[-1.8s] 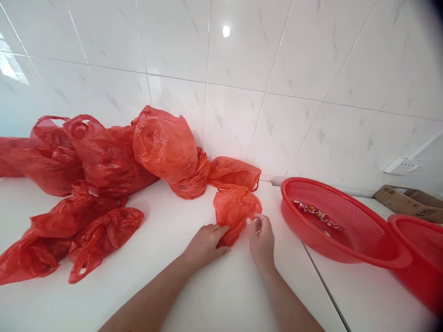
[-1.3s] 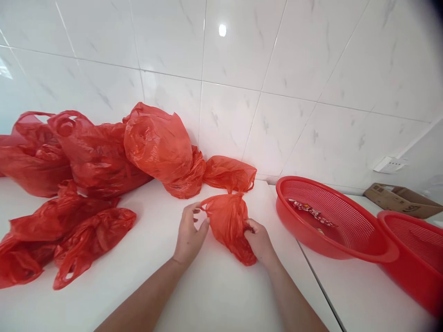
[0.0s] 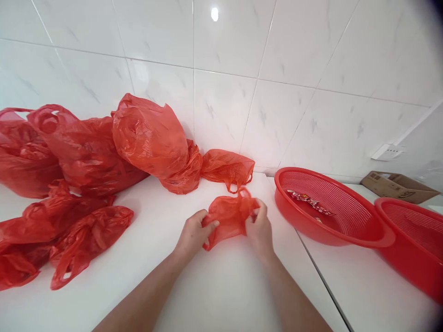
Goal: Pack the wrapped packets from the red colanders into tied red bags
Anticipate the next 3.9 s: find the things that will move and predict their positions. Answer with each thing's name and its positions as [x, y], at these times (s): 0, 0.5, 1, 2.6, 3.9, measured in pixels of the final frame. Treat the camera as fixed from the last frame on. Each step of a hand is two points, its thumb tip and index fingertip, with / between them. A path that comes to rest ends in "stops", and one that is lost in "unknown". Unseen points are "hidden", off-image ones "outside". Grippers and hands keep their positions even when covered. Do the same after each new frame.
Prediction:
red plastic bag: [230, 216] [223, 204] [234, 217] [229, 237] [233, 239]
left hand: [217, 222]/[209, 227] [193, 204]/[190, 208] [215, 216]/[212, 224] [232, 245]/[243, 239] [194, 217]/[197, 204]
right hand: [251, 218]/[256, 201] [246, 216]/[245, 231] [230, 227]/[225, 235] [227, 252]/[226, 248] [314, 226]/[314, 216]

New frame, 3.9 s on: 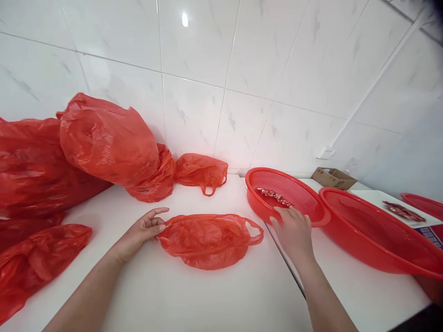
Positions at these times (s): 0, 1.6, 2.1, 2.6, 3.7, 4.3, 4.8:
red plastic bag: [208, 241] [202, 247] [205, 246] [204, 246] [200, 245] [206, 220] [201, 232]
bunch of wrapped packets: [274, 196] hidden hidden [259, 187] [198, 235] hidden hidden
left hand: [166, 225]/[170, 211] [157, 224]/[164, 209] [158, 219]/[161, 208] [158, 221]/[162, 211] [154, 218]/[157, 208] [165, 177]/[162, 176] [149, 176]/[144, 162]

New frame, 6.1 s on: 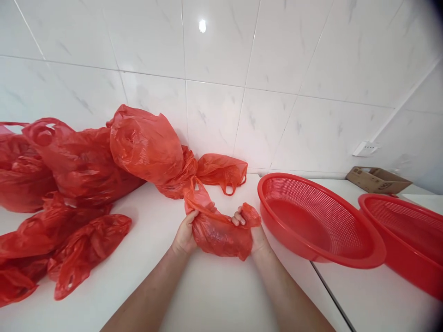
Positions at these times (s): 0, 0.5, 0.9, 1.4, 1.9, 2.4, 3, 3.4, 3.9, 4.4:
red plastic bag: [221, 231] [219, 237] [220, 240] [223, 244] [226, 245] [224, 245] [231, 241] [236, 240] [235, 244] [115, 205]
left hand: [201, 209]/[210, 206] [209, 213]/[215, 219] [205, 210]/[206, 219] [227, 223]/[224, 224] [224, 220]/[224, 203] [217, 213]/[222, 206] [225, 224]/[229, 210] [236, 247]/[231, 257] [230, 254]/[236, 247] [112, 215]/[118, 202]
right hand: [243, 207]/[242, 217] [231, 216]/[234, 226] [229, 216]/[227, 222] [217, 226]/[216, 218] [224, 221]/[222, 220] [221, 224]/[220, 215] [239, 212]/[233, 207] [244, 214]/[239, 212] [245, 211]/[243, 211] [242, 214]/[239, 212]

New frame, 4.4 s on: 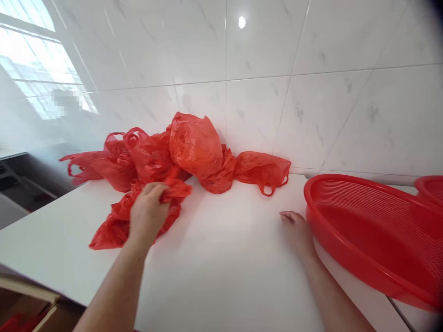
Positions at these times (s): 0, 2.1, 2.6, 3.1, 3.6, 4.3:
red plastic bag: hidden [287, 229] [334, 290] [321, 289] [304, 283] [269, 255]
right hand: [284, 217]/[280, 214] [319, 268]/[315, 265] [400, 327]/outside [405, 325]/[400, 294] [369, 286]/[364, 270] [414, 307]/[391, 292]

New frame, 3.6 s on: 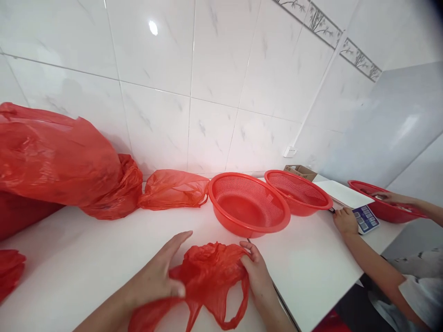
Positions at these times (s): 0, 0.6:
red plastic bag: [206, 279] [176, 270]
left hand: [186, 286]/[192, 236] [140, 270]/[148, 259]
right hand: [241, 253]/[241, 243] [253, 255]/[248, 251]

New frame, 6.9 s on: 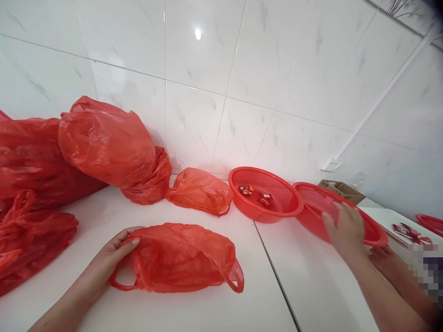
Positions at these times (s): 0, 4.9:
bunch of wrapped packets: [256, 196] [183, 263]
right hand: [316, 212]/[322, 201] [196, 259]/[183, 255]

